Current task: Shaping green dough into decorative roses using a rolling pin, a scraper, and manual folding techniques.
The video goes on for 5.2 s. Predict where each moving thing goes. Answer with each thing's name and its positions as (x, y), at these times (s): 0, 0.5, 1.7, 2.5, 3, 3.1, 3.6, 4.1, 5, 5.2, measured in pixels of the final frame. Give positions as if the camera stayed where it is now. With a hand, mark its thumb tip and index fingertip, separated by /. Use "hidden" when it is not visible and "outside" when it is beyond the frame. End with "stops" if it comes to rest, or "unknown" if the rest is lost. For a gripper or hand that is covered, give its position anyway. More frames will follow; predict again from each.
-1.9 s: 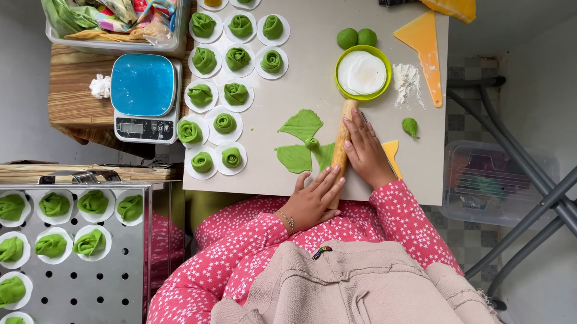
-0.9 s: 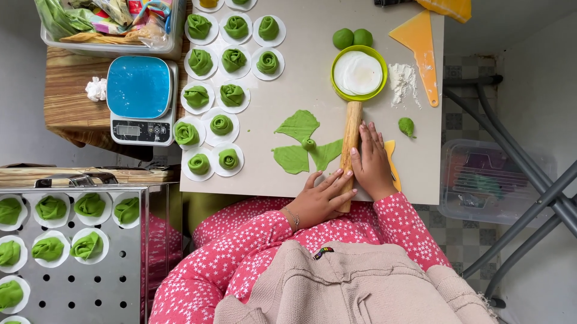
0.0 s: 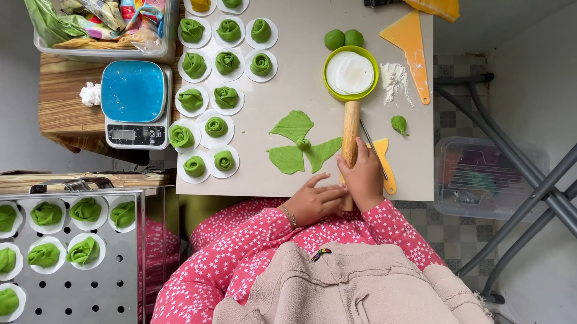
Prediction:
wooden rolling pin: (349, 156) (363, 143) (370, 134) stops
left hand: (345, 211)/(343, 201) (315, 185)/(317, 179) (313, 189)/(314, 184) (311, 189)/(314, 183) (311, 189)/(315, 183) (311, 189)/(315, 183) (310, 188)/(316, 179) (313, 189)/(321, 176) (308, 181)/(314, 171) (313, 173)/(304, 177)
right hand: (340, 157)/(359, 138) (356, 145)/(358, 126) (350, 129)/(356, 115) (349, 147)/(353, 150) (338, 148)/(344, 138) (337, 148)/(344, 139) (336, 148)/(339, 138) (334, 147)/(338, 140) (331, 146)/(334, 146) (332, 145)/(332, 146)

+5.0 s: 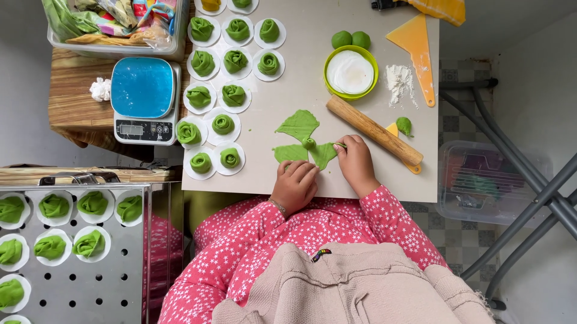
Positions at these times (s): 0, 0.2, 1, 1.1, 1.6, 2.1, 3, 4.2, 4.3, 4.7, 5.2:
flat green dough petal: (325, 152) (324, 153) (327, 150) (328, 149) (327, 148) (327, 149) (327, 150) (325, 145) (324, 144) (320, 143) (316, 134)
left hand: (313, 179)/(320, 169) (318, 171)/(309, 174) (315, 166)/(311, 169) (313, 164)/(310, 166) (309, 166)/(306, 165) (314, 169)/(307, 144) (313, 156)/(306, 156) (305, 158)/(302, 152) (304, 157)/(301, 152) (300, 153)/(299, 149) (299, 150)/(296, 147)
right hand: (337, 145)/(339, 145) (337, 144)/(337, 145) (338, 141)/(338, 138) (336, 143)/(338, 137) (337, 142)/(339, 134) (340, 143)/(341, 135) (338, 144)/(340, 139) (340, 140)/(340, 135) (338, 138)/(339, 133) (336, 134)/(334, 131) (325, 127)/(323, 118)

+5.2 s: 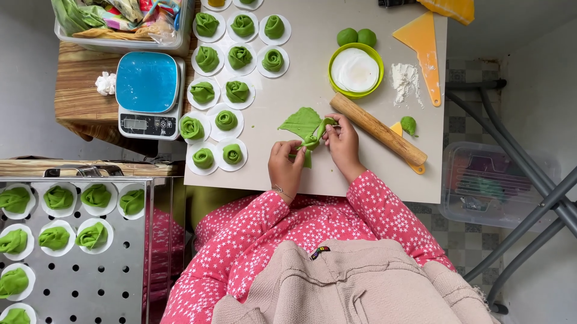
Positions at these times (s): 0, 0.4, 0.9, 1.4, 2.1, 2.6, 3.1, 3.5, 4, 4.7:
flat green dough petal: (320, 131) (315, 127) (315, 125) (313, 124) (313, 122) (315, 129) hidden hidden hidden hidden
left hand: (303, 148)/(299, 145) (299, 138)/(301, 131) (305, 134)/(307, 124) (304, 134)/(311, 119) (310, 117)/(314, 120) (302, 123)/(305, 123) (298, 150)/(302, 144) (302, 152)/(302, 150) (304, 156)/(308, 134) (309, 163)/(308, 133)
right hand: (329, 125)/(327, 116) (321, 120)/(320, 111) (317, 120)/(315, 110) (321, 119)/(321, 114) (324, 118)/(321, 111) (325, 119)/(321, 112) (321, 121)/(317, 117) (324, 144)/(319, 135) (319, 140)/(323, 143) (314, 152)/(318, 149)

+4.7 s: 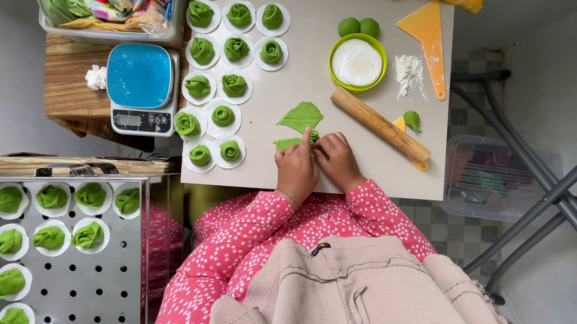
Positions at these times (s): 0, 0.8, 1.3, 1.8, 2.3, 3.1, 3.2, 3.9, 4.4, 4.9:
left hand: (308, 160)/(307, 129) (309, 143)/(307, 129) (314, 143)/(306, 130) (312, 144)/(307, 131) (295, 140)/(301, 131) (276, 145)/(281, 121) (277, 144)/(282, 122) (310, 147)/(304, 133) (308, 143)/(305, 133) (295, 141)/(297, 126)
right hand: (313, 149)/(318, 146) (324, 137)/(323, 136) (327, 130)/(326, 129) (331, 143)/(319, 133) (336, 144)/(323, 125) (332, 142)/(319, 134) (332, 143)/(318, 133) (334, 141)/(320, 135) (333, 141)/(318, 130) (338, 137)/(327, 125)

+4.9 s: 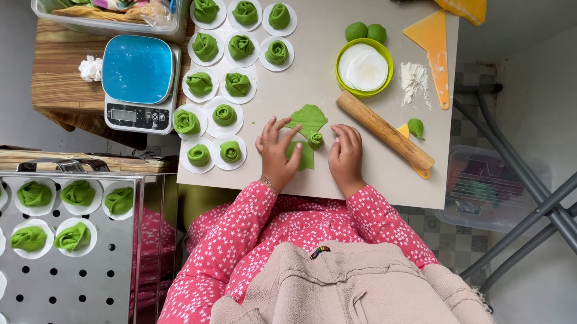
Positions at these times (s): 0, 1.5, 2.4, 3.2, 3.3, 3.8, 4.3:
left hand: (299, 144)/(301, 128) (291, 120)/(294, 108) (303, 115)/(302, 115) (303, 116)/(301, 117) (304, 116)/(302, 116) (301, 119)/(301, 118) (303, 122)/(303, 122)
right hand: (343, 141)/(332, 128) (309, 112)/(307, 106) (307, 116)/(306, 111) (308, 116)/(310, 114) (309, 115)/(310, 115) (313, 118)/(310, 117) (315, 118)/(316, 116)

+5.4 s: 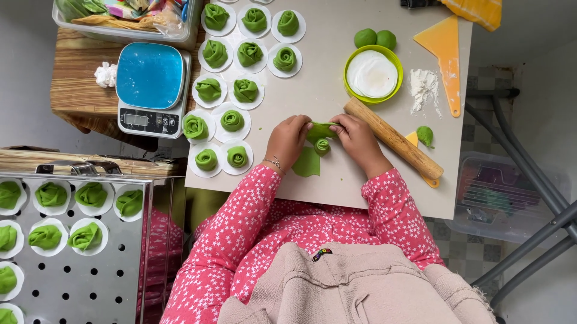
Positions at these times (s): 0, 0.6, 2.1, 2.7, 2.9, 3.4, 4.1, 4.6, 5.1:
flat green dough petal: (321, 131) (322, 132) (321, 138) (321, 138) (321, 139) (321, 139) (314, 149) (315, 152) (321, 154)
left hand: (311, 124)/(309, 125) (308, 121)/(309, 122) (304, 147)/(302, 141) (314, 161)/(309, 147) (312, 163)/(309, 150) (313, 168)/(307, 149) (309, 172)/(303, 152) (322, 185)/(299, 150) (319, 169)/(324, 156)
right hand: (331, 125)/(330, 125) (338, 127)/(335, 122) (337, 140)/(335, 135) (332, 154)/(335, 153) (329, 156)/(334, 156) (325, 158)/(329, 156) (320, 153)/(327, 156) (319, 165)/(323, 161) (335, 157)/(332, 153)

